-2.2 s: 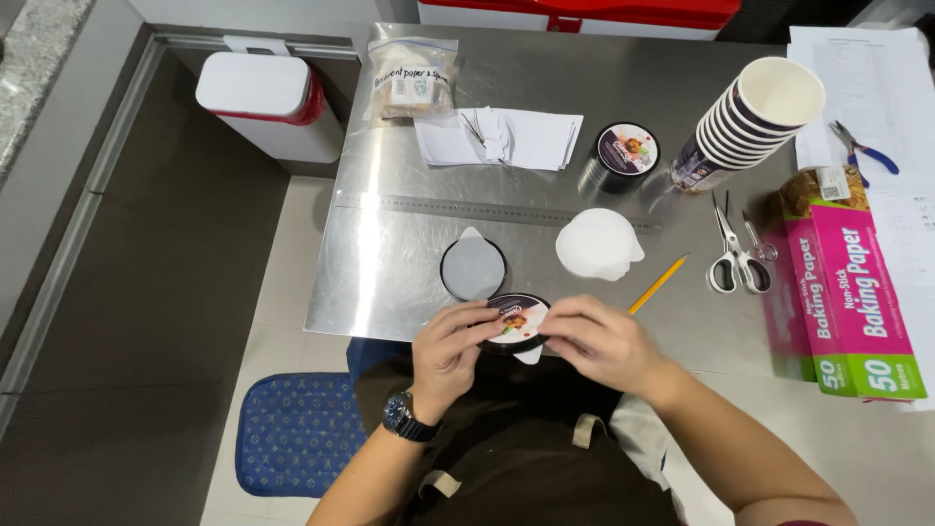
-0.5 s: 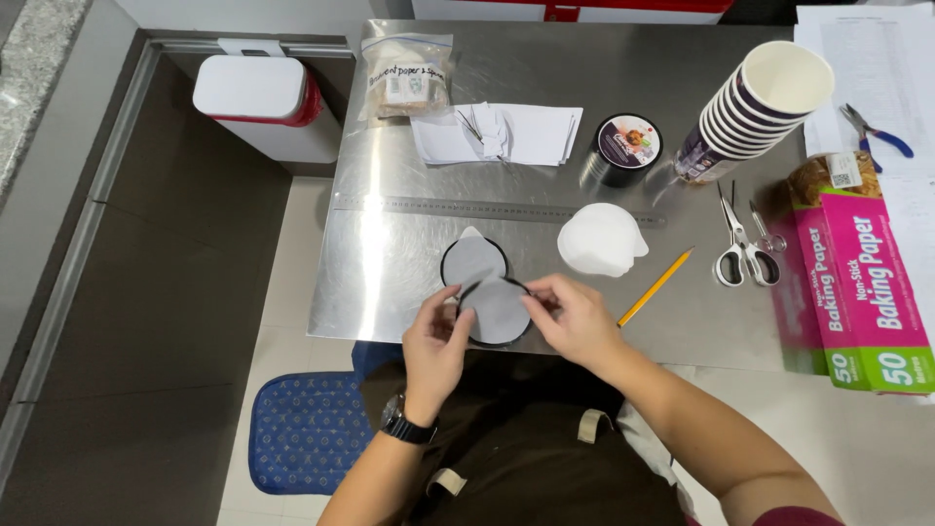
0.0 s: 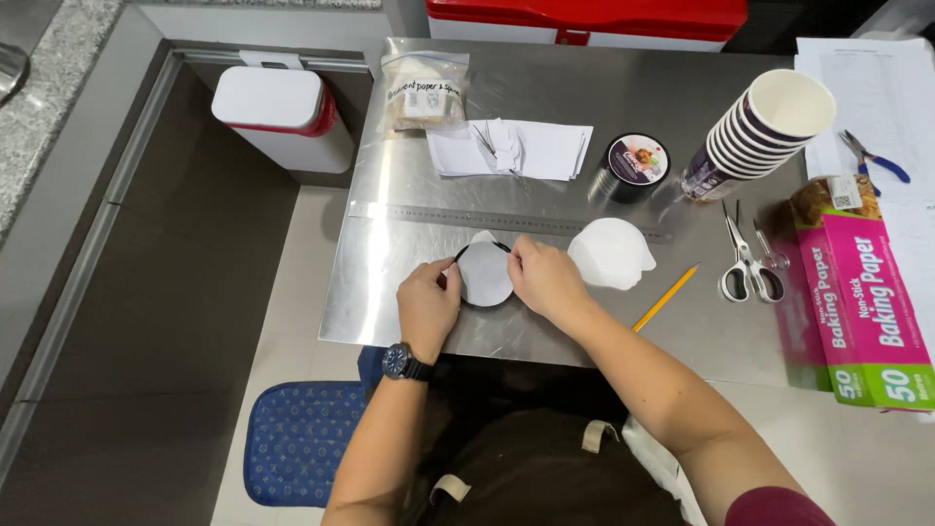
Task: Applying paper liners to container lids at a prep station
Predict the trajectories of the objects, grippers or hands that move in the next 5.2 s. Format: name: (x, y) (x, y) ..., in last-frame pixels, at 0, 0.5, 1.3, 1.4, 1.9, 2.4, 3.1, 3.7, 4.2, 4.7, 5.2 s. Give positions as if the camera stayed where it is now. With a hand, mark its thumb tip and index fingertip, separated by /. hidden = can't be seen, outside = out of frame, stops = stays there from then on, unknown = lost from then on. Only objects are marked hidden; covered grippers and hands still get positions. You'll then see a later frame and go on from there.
black lid with printed label: (637, 159) (637, 159) (637, 159) (625, 154) (619, 142) (521, 353) (514, 352) (528, 363) (518, 344) (533, 359) (529, 366)
round paper liner with tab: (609, 253) (609, 253) (609, 253) (609, 253) (609, 253) (609, 253) (607, 262) (532, 363) (534, 383) (543, 393) (545, 397)
left hand: (452, 265)/(453, 260) (457, 260)/(459, 252) (434, 256)/(427, 241) (425, 269)/(420, 251) (483, 337)/(502, 325) (507, 341)/(509, 332) (484, 341)/(497, 362) (507, 346)/(517, 348) (495, 348)/(513, 349) (494, 358)/(511, 362) (480, 366)/(505, 369)
right hand: (513, 258)/(521, 264) (516, 259)/(517, 249) (565, 199)/(578, 178) (593, 176)/(623, 139) (583, 170)/(622, 102) (577, 300)/(589, 245) (613, 279)/(598, 273) (525, 342)/(511, 312) (554, 358)/(546, 354) (549, 385)/(545, 393) (556, 385)/(557, 381)

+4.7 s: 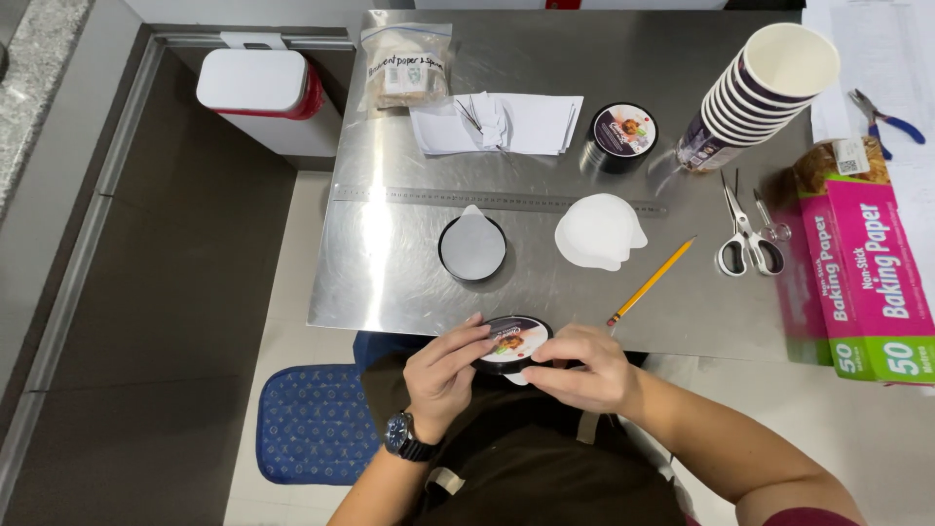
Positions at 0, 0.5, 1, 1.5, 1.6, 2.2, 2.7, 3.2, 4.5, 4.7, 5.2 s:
black lid with printed label: (511, 343) (510, 350) (505, 326) (472, 252) (473, 250) (470, 248) stops
round paper liner with tab: (519, 378) (524, 381) (506, 330) (473, 252) (474, 250) (471, 246) stops
black lid with printed label: (624, 130) (624, 130) (624, 130) (624, 130) (624, 130) (624, 130) (618, 135) (610, 119) (485, 332) (486, 331) (503, 347)
round paper liner with tab: (599, 231) (599, 231) (599, 231) (599, 231) (599, 231) (599, 231) (599, 231) (599, 231) (593, 234) (563, 280) (512, 342)
left hand: (476, 343)/(493, 346) (465, 350)/(489, 353) (474, 328)/(480, 313) (441, 238)/(443, 232) (442, 236)/(444, 230) (441, 232)/(442, 229) (426, 266)/(430, 249) (472, 343)/(487, 335) (480, 330)/(484, 324) (464, 324)/(481, 315) (490, 337)/(499, 325)
right hand: (531, 368)/(527, 377) (540, 368)/(540, 364) (533, 318)/(535, 308) (500, 229)/(511, 236) (500, 229)/(512, 236) (493, 225)/(506, 232) (598, 164)/(629, 139) (589, 141)/(624, 117) (603, 255)/(588, 236) (581, 277)/(573, 260) (507, 328)/(492, 302)

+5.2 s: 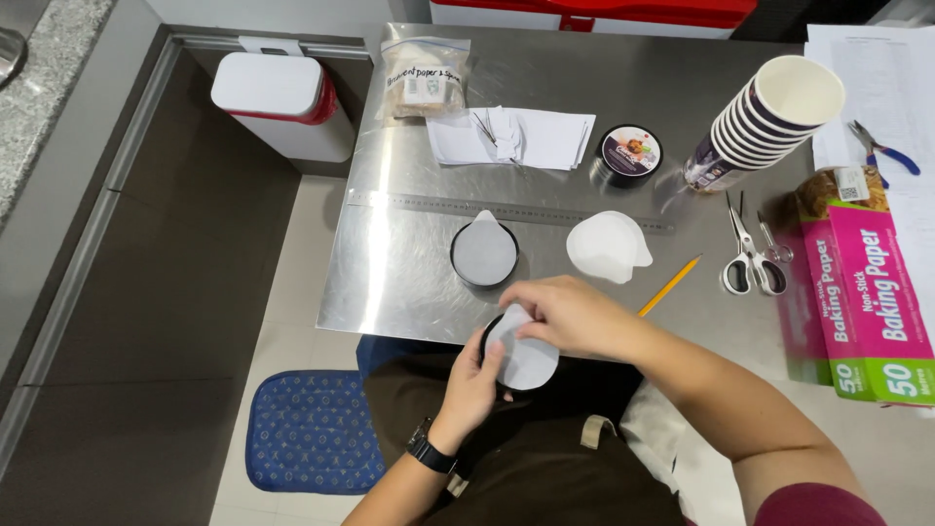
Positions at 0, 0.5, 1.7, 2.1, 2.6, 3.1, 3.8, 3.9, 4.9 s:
black lid with printed label: (519, 352) (512, 340) (522, 350) (522, 349) (513, 346) (496, 297) (484, 255) stops
round paper liner with tab: (522, 349) (514, 341) (539, 384) (538, 384) (528, 374) (496, 295) (485, 252) stops
left hand: (502, 343)/(510, 332) (510, 347)/(509, 327) (496, 352)/(498, 351) (499, 354)/(498, 352) (491, 348)/(491, 346) (477, 296)/(474, 295) (454, 247)/(455, 234) (454, 249)/(455, 235) (426, 267)/(424, 245)
right hand: (519, 335)/(505, 309) (523, 324)/(518, 301) (542, 378)/(543, 381) (546, 376)/(546, 377) (536, 370)/(538, 365) (494, 340)/(502, 286) (483, 298)/(490, 244) (482, 298)/(489, 245) (578, 280)/(584, 241)

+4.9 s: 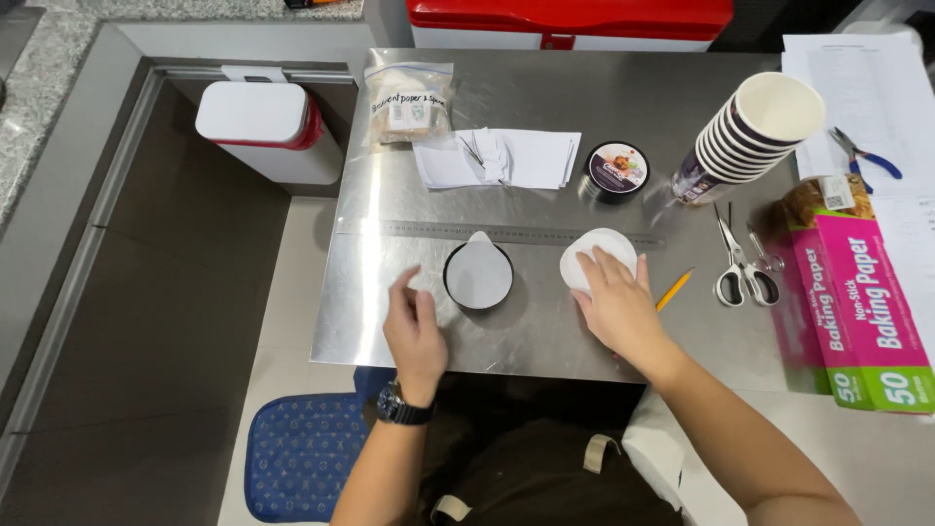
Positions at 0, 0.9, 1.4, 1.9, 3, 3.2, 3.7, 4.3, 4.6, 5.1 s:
black lid with printed label: (617, 167) (617, 167) (617, 167) (619, 167) (545, 321) (517, 334) (525, 349) (527, 355) (520, 353) (517, 354)
round paper liner with tab: (596, 259) (537, 339) (478, 317) (449, 308) (515, 338) (518, 336) (527, 354) (527, 360) (530, 394) (524, 396)
left hand: (421, 293)/(418, 270) (532, 353)/(520, 318) (470, 314)/(449, 291) (437, 308)/(425, 294) (487, 321)/(491, 314) (489, 317)/(475, 293) (503, 334)/(504, 311) (510, 354)/(509, 340) (494, 356)/(510, 356) (481, 357)/(498, 358)
right hand: (575, 296)/(579, 256) (555, 336)/(554, 303) (528, 320)/(528, 288) (609, 196)/(634, 161) (531, 381)/(560, 306) (527, 396)/(546, 299) (532, 319)/(531, 318) (532, 336)/(531, 328) (545, 368)/(538, 362) (536, 387)/(535, 394)

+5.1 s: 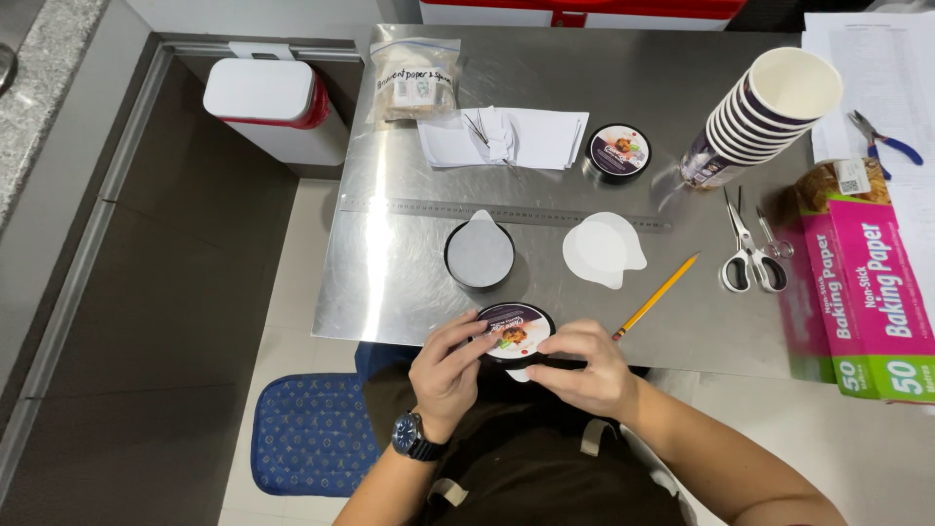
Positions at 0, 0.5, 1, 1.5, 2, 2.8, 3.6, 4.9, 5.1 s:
black lid with printed label: (513, 333) (515, 339) (485, 279) (480, 255) stops
round paper liner with tab: (519, 374) (527, 377) (484, 278) (480, 254) stops
black lid with printed label: (618, 149) (618, 149) (618, 149) (618, 149) (618, 149) (613, 144) (509, 330) (515, 361) (514, 361)
round paper liner with tab: (599, 248) (599, 248) (599, 248) (599, 248) (599, 248) (599, 248) (596, 248) (582, 272) (583, 273)
left hand: (478, 336)/(495, 337) (476, 342)/(492, 341) (449, 268)/(449, 257) (448, 235)/(449, 234) (453, 233)/(452, 232) (436, 313)/(453, 296) (502, 334)/(494, 310) (503, 363)/(502, 341) (502, 363)/(502, 344)
right hand: (532, 367)/(531, 374) (541, 363)/(542, 358) (515, 269)/(517, 256) (514, 248)/(513, 237) (515, 246)/(512, 234) (586, 169)/(628, 115) (575, 294)/(576, 243) (593, 299)/(563, 272) (574, 304)/(565, 262)

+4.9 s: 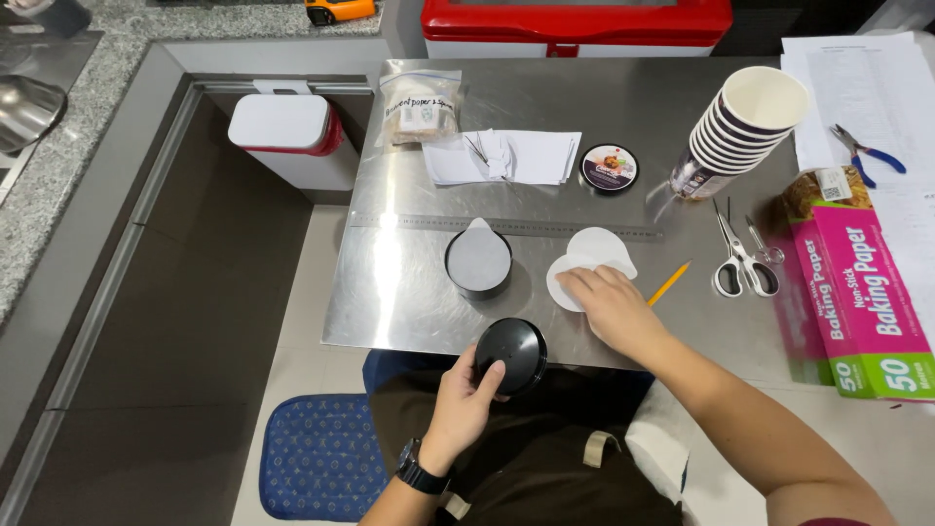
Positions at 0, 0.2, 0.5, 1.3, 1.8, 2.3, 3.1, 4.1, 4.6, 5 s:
round paper liner with tab: (579, 281) (580, 281) (580, 275) (549, 292) (517, 359) (519, 366) (536, 382) (538, 395) (531, 396) (516, 370)
left hand: (502, 364)/(501, 345) (501, 365)/(501, 348) (501, 362)/(503, 352) (483, 351)/(500, 346) (500, 352)/(508, 350) (513, 365)/(513, 362) (477, 365)/(503, 355) (496, 371)/(499, 368) (501, 372)/(500, 369) (481, 359)/(490, 347)
right hand: (590, 306)/(560, 280) (572, 311)/(561, 271) (605, 303)/(558, 268) (587, 289)/(568, 286) (550, 333)/(540, 357) (540, 329)/(532, 356) (545, 369)/(538, 362) (549, 376)/(550, 372) (549, 386)/(552, 380) (538, 370)/(541, 365)

